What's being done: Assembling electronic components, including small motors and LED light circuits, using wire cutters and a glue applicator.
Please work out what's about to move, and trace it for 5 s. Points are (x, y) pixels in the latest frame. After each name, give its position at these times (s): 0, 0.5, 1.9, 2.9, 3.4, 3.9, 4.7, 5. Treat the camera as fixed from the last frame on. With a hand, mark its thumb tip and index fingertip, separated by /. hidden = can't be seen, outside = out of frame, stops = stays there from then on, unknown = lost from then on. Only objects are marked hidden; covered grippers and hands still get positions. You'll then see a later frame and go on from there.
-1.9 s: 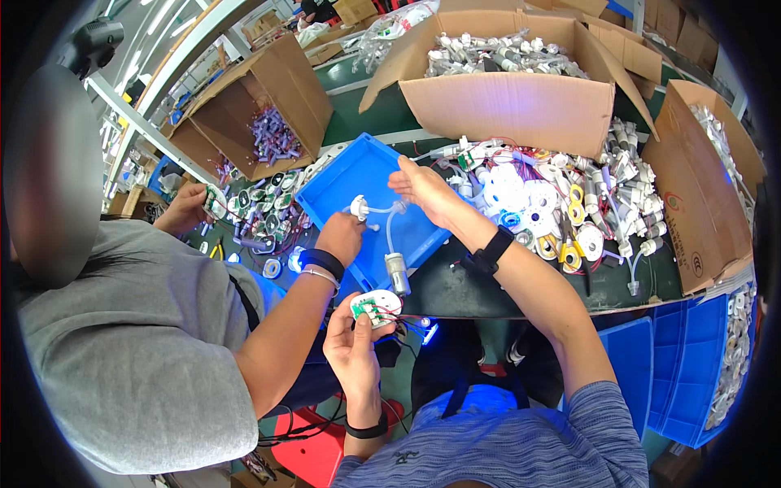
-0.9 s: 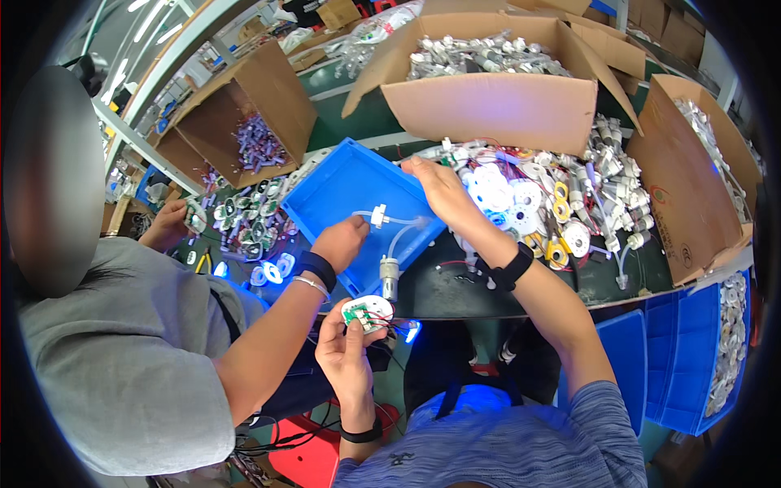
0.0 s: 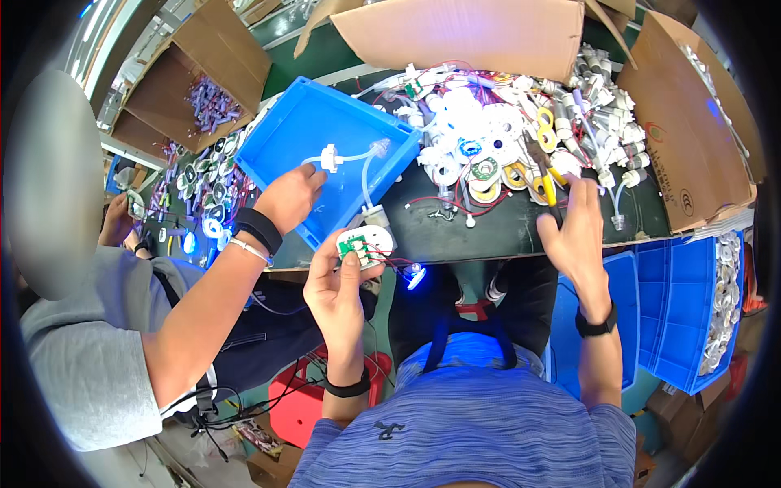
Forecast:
white oval housing with green circuit board and wired LED: (365, 245) (353, 245) (351, 248) (337, 246) (339, 248) (352, 242) (388, 256) (388, 257)
pliers with yellow and black handles: (544, 173) (421, 270) (400, 288) (393, 310) (371, 236) (337, 247) (563, 143) (562, 143)
left hand: (352, 252)/(344, 230) (342, 252)/(333, 232) (341, 261)/(331, 236) (327, 255)/(317, 232) (333, 258)/(324, 235) (356, 258)/(346, 235) (379, 266)/(379, 244) (379, 266)/(379, 244)
right hand: (545, 217)/(561, 186) (439, 329)/(426, 321) (426, 329)/(425, 332) (418, 345)/(409, 343) (393, 267)/(391, 258) (356, 263)/(356, 253) (577, 156)/(569, 151) (583, 161)/(574, 144)

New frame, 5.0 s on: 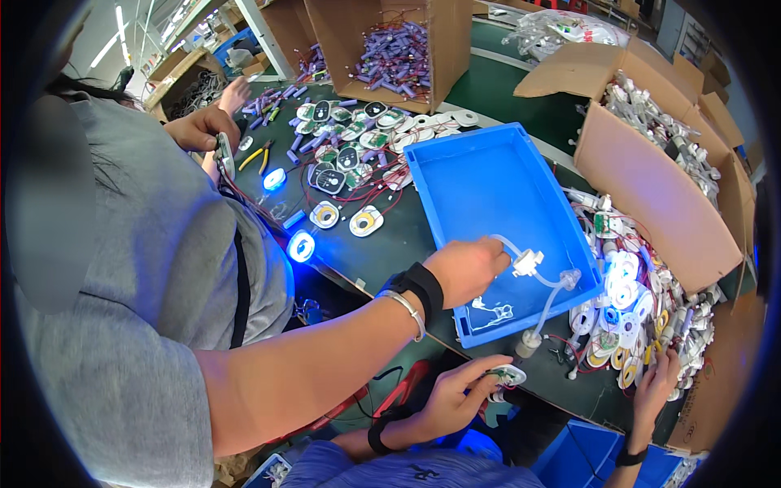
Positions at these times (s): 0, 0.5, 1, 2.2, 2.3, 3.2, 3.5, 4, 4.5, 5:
white oval housing with green circuit board and wired LED: (506, 376) (509, 376) (492, 377) (498, 387) (494, 385) (526, 394) (544, 392) (527, 372) (525, 377) (526, 381)
yellow-handled wire cutters: (259, 155) (259, 155) hidden (387, 134) (381, 128) (548, 370) (516, 358) (560, 395) (463, 409) (472, 412)
left hand: (494, 379)/(505, 359) (492, 380)/(501, 360) (483, 379)/(489, 358) (483, 382)/(494, 376) (479, 380)/(491, 382) (509, 380)/(515, 393) (537, 411)/(537, 395) (513, 383)/(525, 374) (517, 383)/(520, 344) (517, 387)/(524, 360)
right hand: (659, 370)/(663, 354) (635, 352)/(633, 340) (644, 246)/(634, 237) (477, 165)/(486, 143) (479, 165)/(485, 144) (592, 373)/(612, 354) (537, 399)/(569, 356) (597, 406)/(583, 372) (507, 451)/(483, 435) (515, 458)/(498, 445)

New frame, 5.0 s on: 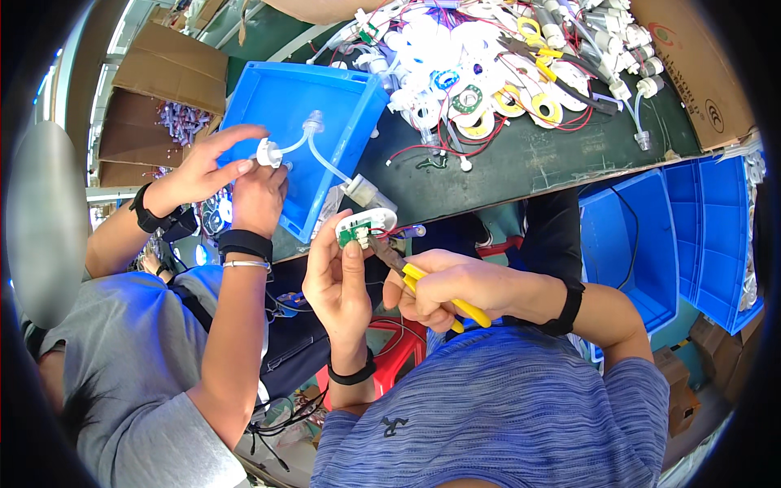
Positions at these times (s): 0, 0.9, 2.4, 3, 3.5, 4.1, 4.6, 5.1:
white oval housing with green circuit board and wired LED: (366, 226) (330, 231) (450, 324) (476, 296) (457, 233) (476, 238) (468, 255) (477, 243)
yellow-handled wire cutters: (422, 281) (423, 268) (542, 245) (544, 88) (506, 66) (526, 85) stops
left hand: (353, 240)/(342, 212) (318, 250)/(300, 226) (431, 334)/(429, 298) (457, 305)/(459, 277) (435, 246)/(436, 216) (479, 248)/(480, 220) (452, 265)/(454, 245) (461, 242)/(470, 234)
right hand: (425, 310)/(400, 307) (425, 295)/(390, 279) (531, 250)/(525, 238) (533, 90)/(551, 61) (506, 60)/(517, 37) (473, 213)/(494, 221) (451, 162)/(459, 159) outside

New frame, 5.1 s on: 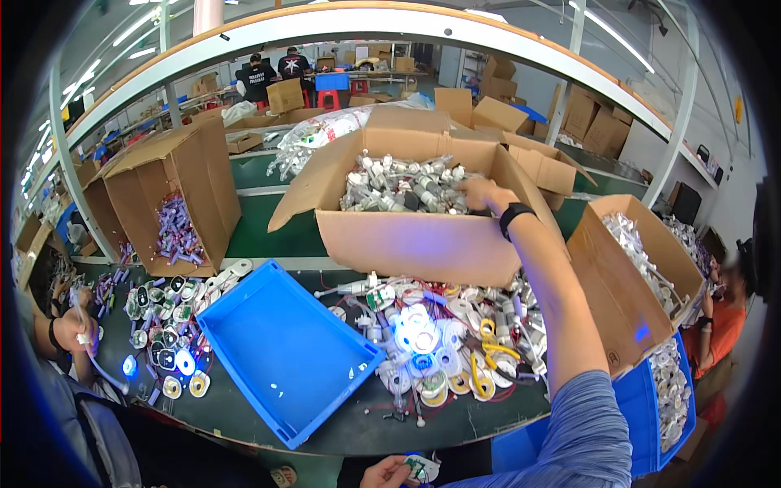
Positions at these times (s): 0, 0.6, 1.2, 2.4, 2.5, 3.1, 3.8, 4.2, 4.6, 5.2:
white oval housing with green circuit board and wired LED: (421, 468) (424, 461) outside outside outside outside outside outside outside (436, 487)
small pump motor with clear tubing: hidden (486, 142) (491, 178) (473, 464) (472, 471) (486, 479) (565, 354) (573, 387) (539, 437) (503, 449)
left hand: (409, 467)/(415, 462) (413, 461)/(419, 456) (441, 475)/(448, 485) outside outside outside outside outside (424, 484)/(437, 478) (428, 474)/(434, 469)
right hand: (470, 199)/(457, 190) (498, 137)/(500, 140) (529, 161)/(520, 170) (502, 463)/(491, 471) (496, 470)/(488, 474) outside (560, 282)/(561, 295) (538, 302)/(543, 307) (488, 460)/(492, 458) (452, 479)/(457, 475)

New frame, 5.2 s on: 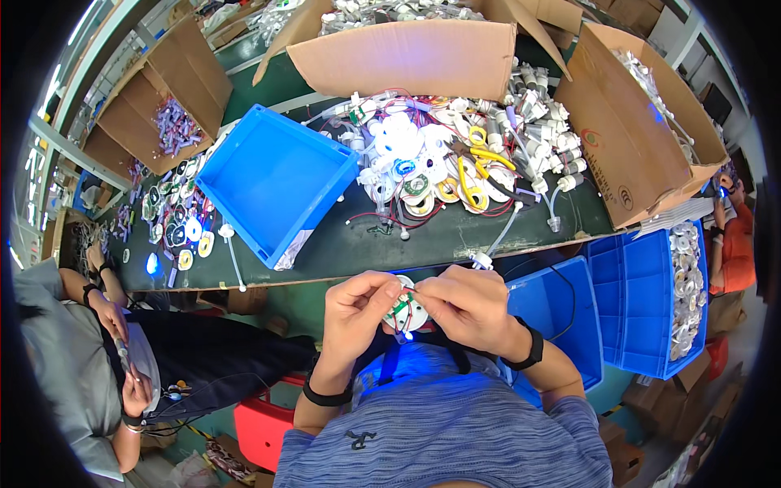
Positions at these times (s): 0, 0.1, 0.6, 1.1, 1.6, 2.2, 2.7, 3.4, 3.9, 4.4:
white oval housing with green circuit board and wired LED: (405, 306) (404, 304) (379, 289) (374, 280) (379, 280) (381, 275) (385, 275) (386, 284) stops
small pump motor with clear tubing: (481, 262) (471, 267) (476, 261) hidden hidden (443, 277) hidden hidden hidden hidden
left hand: (394, 286)/(404, 283) (393, 286)/(401, 283) (378, 285)/(380, 273) (362, 280)/(360, 257) (368, 282)/(366, 260) (365, 276)/(363, 254) (371, 273)/(370, 250) (378, 287)/(373, 261) (380, 287)/(375, 261) (384, 288)/(379, 260)
right hand: (422, 296)/(424, 288) (417, 300)/(420, 290) (404, 285)/(405, 280) (397, 289)/(399, 284) (395, 289)/(398, 280) (400, 308)/(405, 301) (418, 301)/(421, 295) (407, 290)/(413, 285) stops

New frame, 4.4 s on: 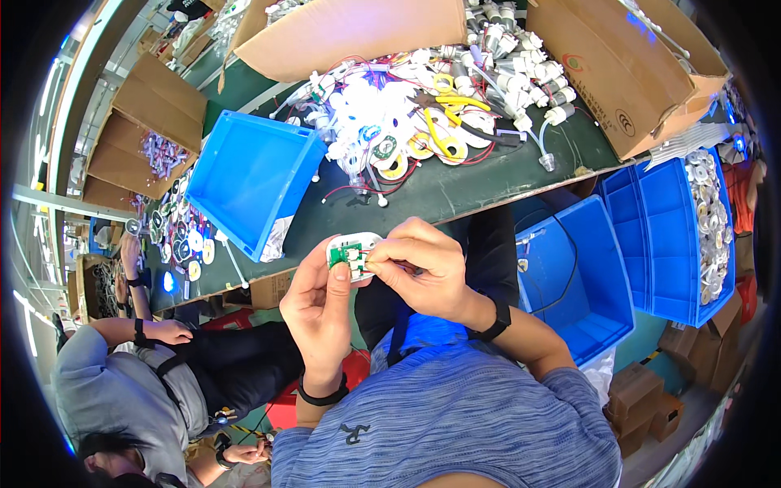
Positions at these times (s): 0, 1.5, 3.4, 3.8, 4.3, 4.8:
white oval housing with green circuit board and wired LED: (354, 256) (383, 221) (349, 211) (249, 266) (257, 284) (265, 301)
small pump motor with clear tubing: hidden (447, 255) (437, 243) (397, 361) (465, 346) (387, 325)
left hand: (344, 264)/(340, 236) (360, 224)/(356, 186) (328, 210)/(324, 178) (278, 230)/(276, 193) (202, 399)/(169, 390) (240, 321)/(229, 280)
right hand: (375, 263)/(377, 254) (447, 273)/(436, 228) (447, 231)/(417, 238) (417, 380)/(362, 372) outside (435, 358)/(417, 339)

